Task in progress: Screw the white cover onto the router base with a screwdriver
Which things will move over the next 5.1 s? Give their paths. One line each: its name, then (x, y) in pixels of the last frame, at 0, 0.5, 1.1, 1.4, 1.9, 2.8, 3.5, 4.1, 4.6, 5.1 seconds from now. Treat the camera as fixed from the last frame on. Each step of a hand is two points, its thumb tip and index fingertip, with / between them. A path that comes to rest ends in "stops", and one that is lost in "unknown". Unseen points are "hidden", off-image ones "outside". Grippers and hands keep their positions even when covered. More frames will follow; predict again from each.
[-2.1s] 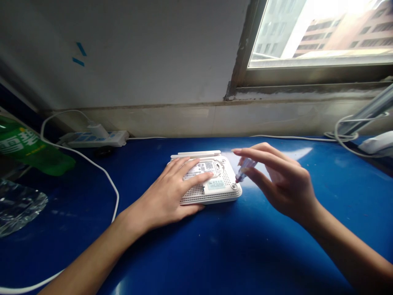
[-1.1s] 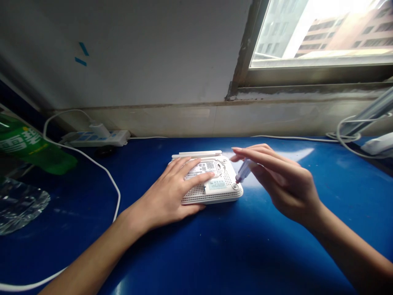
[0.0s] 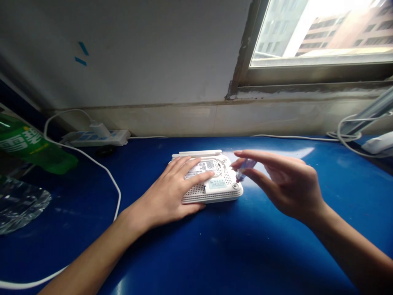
clear-handled screwdriver: (243, 171) (242, 172) (243, 172) (244, 172) (243, 172) (244, 171) (244, 170) (242, 170) (241, 170) (237, 179)
right hand: (242, 172)/(235, 152) (242, 172)/(235, 152) (239, 177)/(232, 161) (238, 176)/(231, 161) (241, 177)/(231, 163) (245, 174)/(236, 159) (242, 170)/(241, 156) unknown

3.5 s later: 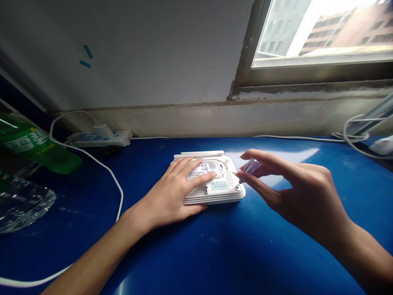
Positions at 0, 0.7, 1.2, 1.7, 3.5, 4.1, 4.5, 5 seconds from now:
clear-handled screwdriver: (247, 171) (244, 171) (242, 171) (237, 180) hidden hidden hidden (250, 168)

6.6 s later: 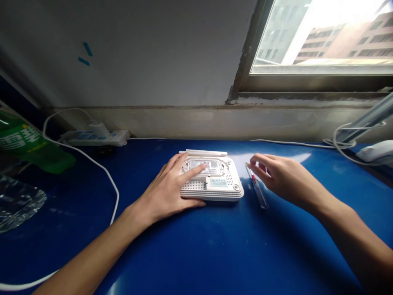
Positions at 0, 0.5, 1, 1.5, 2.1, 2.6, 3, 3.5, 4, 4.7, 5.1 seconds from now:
white router: (208, 176) (214, 158) (187, 158) (204, 166) (207, 175) stops
left hand: (202, 203)/(205, 164) (210, 186)/(195, 144) (184, 155)/(199, 141) (181, 151)/(177, 135) (187, 162)/(179, 148) (192, 168)/(182, 150) (191, 167)/(183, 147) (174, 158)/(164, 174) (183, 167)/(176, 181) stops
right hand: (247, 168)/(250, 171) (253, 152)/(242, 141) (229, 174)/(222, 152) (230, 170)/(230, 150) (228, 173)/(228, 156) (228, 169)/(228, 160) (234, 169)/(231, 162) (240, 173)/(264, 190) (248, 167)/(272, 183) (252, 172)/(236, 163) (251, 163)/(244, 150)

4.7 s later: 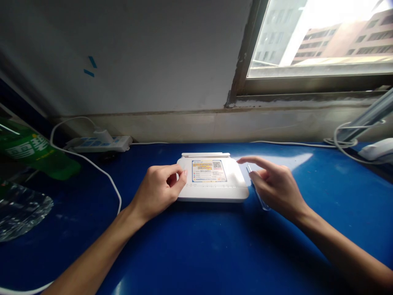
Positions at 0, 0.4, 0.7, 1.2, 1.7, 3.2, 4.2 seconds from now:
left hand: (186, 172)/(180, 186) (186, 172)/(180, 186) (187, 173)/(182, 185) (186, 172)/(182, 184) (186, 172)/(181, 185) (176, 170)/(184, 166) (169, 168)/(181, 168)
right hand: (253, 174)/(237, 165) (252, 165)/(244, 152) (259, 169)/(244, 153) (252, 173)/(241, 170) (254, 171)/(244, 169) (264, 177)/(257, 165) (258, 173)/(271, 175)

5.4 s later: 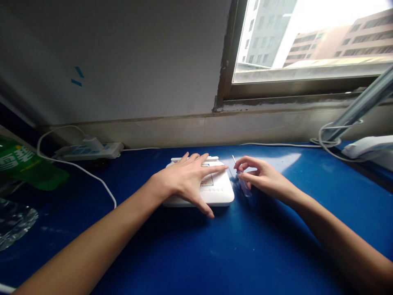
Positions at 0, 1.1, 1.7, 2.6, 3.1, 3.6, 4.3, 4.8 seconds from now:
white router: (198, 183) (182, 173) (195, 186) (203, 189) stops
clear-handled screwdriver: (243, 180) (243, 179) (237, 169) (248, 169) (239, 161) (222, 164) (227, 164) (229, 160)
left hand: (212, 217)/(227, 166) (188, 200)/(156, 128) (183, 184)/(178, 156) (192, 207)/(192, 175) (196, 213)/(194, 175) stops
right hand: (238, 176)/(235, 170) (235, 174)/(233, 169) (231, 168)/(228, 165) (244, 154)/(240, 167) (225, 137)/(235, 165) (210, 154)/(221, 161) (222, 162)/(200, 147) (223, 160)/(204, 146)

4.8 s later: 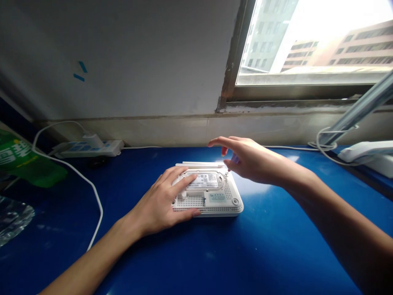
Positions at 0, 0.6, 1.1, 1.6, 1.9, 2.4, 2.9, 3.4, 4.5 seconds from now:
right hand: (226, 160)/(208, 146) (225, 158)/(210, 143) (221, 156)/(213, 153) (219, 156)/(215, 157) (226, 162)/(208, 148) (224, 161)/(209, 151) (223, 163)/(209, 151) (226, 165)/(209, 152) (221, 160)/(211, 152)

